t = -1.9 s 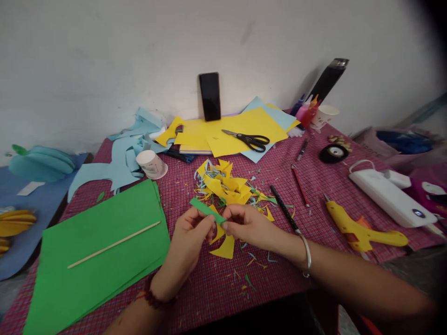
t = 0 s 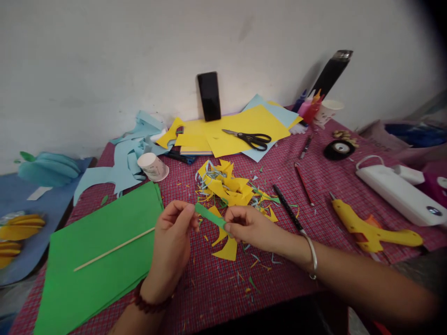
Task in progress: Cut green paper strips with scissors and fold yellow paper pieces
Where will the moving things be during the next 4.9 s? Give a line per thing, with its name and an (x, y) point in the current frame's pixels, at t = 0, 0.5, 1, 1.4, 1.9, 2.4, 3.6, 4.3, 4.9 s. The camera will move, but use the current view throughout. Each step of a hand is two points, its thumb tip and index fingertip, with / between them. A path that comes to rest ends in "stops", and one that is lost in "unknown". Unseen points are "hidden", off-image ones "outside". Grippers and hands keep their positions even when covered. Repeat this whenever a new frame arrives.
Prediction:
black-handled scissors: (249, 139) (249, 139) (249, 139) (249, 139) (243, 137) (274, 168) (242, 257) (242, 245) (240, 242)
green paper strip: (210, 217) (212, 211) (209, 211) (188, 200) (188, 201) (174, 200) (181, 202) stops
left hand: (195, 205)/(192, 213) (222, 220)/(218, 226) (217, 219)/(213, 224) (201, 206)/(196, 213) (195, 207)/(192, 214) (184, 205)/(181, 214) (196, 212)/(190, 220) (196, 209)/(191, 216) (196, 208)/(192, 214)
right hand: (223, 229)/(231, 230) (223, 224)/(229, 226) (223, 226)/(229, 228) (262, 149)/(254, 144) (257, 145)/(252, 135) (270, 196)/(259, 168) (247, 275)/(229, 240) (246, 263)/(229, 240) (245, 262)/(226, 238)

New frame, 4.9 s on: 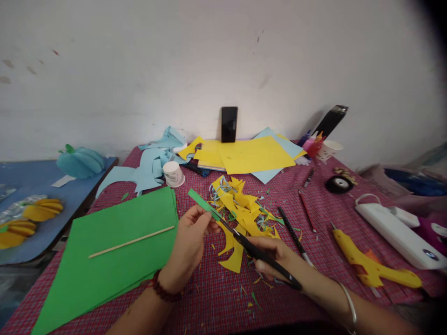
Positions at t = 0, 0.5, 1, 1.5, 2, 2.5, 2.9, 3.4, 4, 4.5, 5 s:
black-handled scissors: (251, 248) (252, 247) (251, 249) (248, 251) (249, 249) (248, 251) (248, 252) (249, 253) (250, 252) (248, 251) (268, 156)
green paper strip: (205, 205) (205, 205) (209, 209) (208, 211) (213, 214) (215, 216) (217, 220) (219, 221) (222, 227) (222, 228) (216, 222)
right hand: (254, 268)/(235, 246) (253, 268)/(236, 246) (251, 268)/(234, 243) (249, 273)/(235, 245) (249, 271)/(235, 244) (248, 271)/(234, 245) (248, 272)/(234, 245) (249, 275)/(235, 245) (248, 272)/(234, 246) (249, 268)/(236, 247) (273, 160)/(273, 159)

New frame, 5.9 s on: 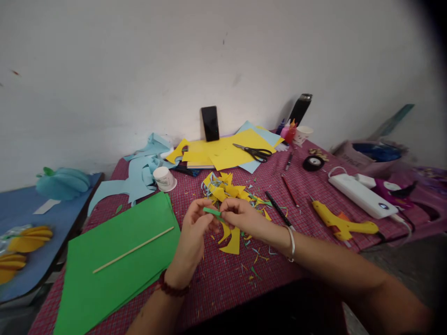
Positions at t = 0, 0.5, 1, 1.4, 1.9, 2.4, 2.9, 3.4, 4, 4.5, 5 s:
green paper strip: (213, 212) (218, 217) (224, 205) (229, 205) (226, 214) (225, 219) (225, 221) (224, 218) (221, 213) (220, 216) (197, 196)
left hand: (214, 214)/(212, 206) (219, 218)/(224, 221) (219, 211)/(220, 217) (227, 225)/(235, 221) (225, 218)/(225, 217) (227, 223)/(224, 215) (227, 224)/(225, 224) (222, 216)/(218, 221) (220, 215)/(221, 209) (218, 217)/(221, 221) (200, 199)/(198, 205)
right hand: (222, 215)/(223, 219) (227, 218)/(224, 220) (221, 209)/(224, 212) (221, 207)/(228, 211) (227, 219)/(235, 226) (228, 227)/(232, 235) (228, 228)/(231, 234) (228, 217)/(229, 223) (226, 216)/(227, 222) (232, 198)/(231, 200) (256, 156)/(252, 149)

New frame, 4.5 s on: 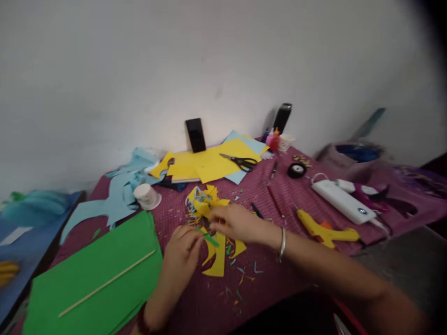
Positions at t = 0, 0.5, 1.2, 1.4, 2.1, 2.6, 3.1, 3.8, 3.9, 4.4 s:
black-handled scissors: (240, 162) (234, 161) (243, 204) (232, 240) (227, 239) (227, 237) (239, 165) (239, 156) stops
green paper strip: (203, 235) (178, 217) (178, 219) (180, 217) (182, 219) (192, 223) (190, 217) (199, 222) (201, 221) (197, 225)
left hand: (201, 237)/(205, 242) (180, 221)/(180, 226) (179, 220)/(180, 225) (181, 222)/(182, 228) (182, 223)/(182, 231) (191, 225)/(191, 234) (190, 224)/(190, 225) (195, 231)/(199, 223) (196, 230)/(201, 226) (195, 232)/(195, 231)
right hand: (216, 215)/(215, 217) (242, 166)/(239, 158) (245, 221)/(234, 191) (247, 259)/(226, 235) (240, 251)/(222, 238) (240, 244)/(228, 252) (239, 169)/(237, 164) (200, 222)/(205, 223) (202, 223)/(206, 226) (197, 229)/(201, 233)

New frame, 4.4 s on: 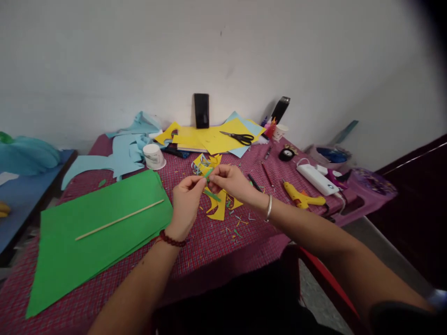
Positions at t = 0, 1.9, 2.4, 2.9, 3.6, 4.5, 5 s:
green paper strip: (208, 174) (259, 205) (237, 207) (216, 208) (223, 223) (197, 210) (198, 213)
pile of yellow and blue paper scraps: (217, 186) (217, 186) (217, 186) (217, 186) (205, 181) (214, 181) (212, 178)
right hand: (208, 177)/(211, 180) (267, 201)/(263, 203) unknown

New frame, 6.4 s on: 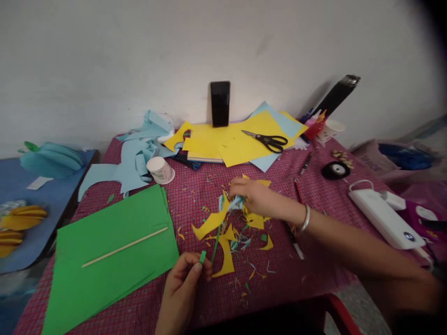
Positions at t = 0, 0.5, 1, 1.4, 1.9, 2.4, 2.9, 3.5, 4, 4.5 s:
green paper strip: (203, 258) (203, 261) (209, 265) (201, 265) (209, 260) (230, 208) (235, 213) (240, 220) stops
pile of yellow and blue paper scraps: (234, 214) (241, 227) stops
thin white strip: (222, 205) (222, 205) (222, 207) (217, 192) (252, 191) (265, 190) (250, 207) (248, 224) (244, 225) (245, 228)
left hand: (201, 262)/(202, 271) (202, 266)/(203, 273) (205, 271)/(203, 276) (201, 268)/(205, 266) (208, 270)/(204, 257) (236, 208)/(231, 211) (239, 216)/(234, 219) (243, 223)/(238, 222) (244, 227)/(241, 229) (249, 228)/(244, 232)
right hand: (239, 200)/(232, 207) (253, 231)/(238, 227) (223, 202)/(224, 203) (225, 191)/(223, 190) (257, 183)/(258, 190) (269, 192)/(267, 199) (255, 207)/(253, 213) (252, 225)/(246, 221) (249, 225)/(243, 227) (252, 226)/(243, 228)

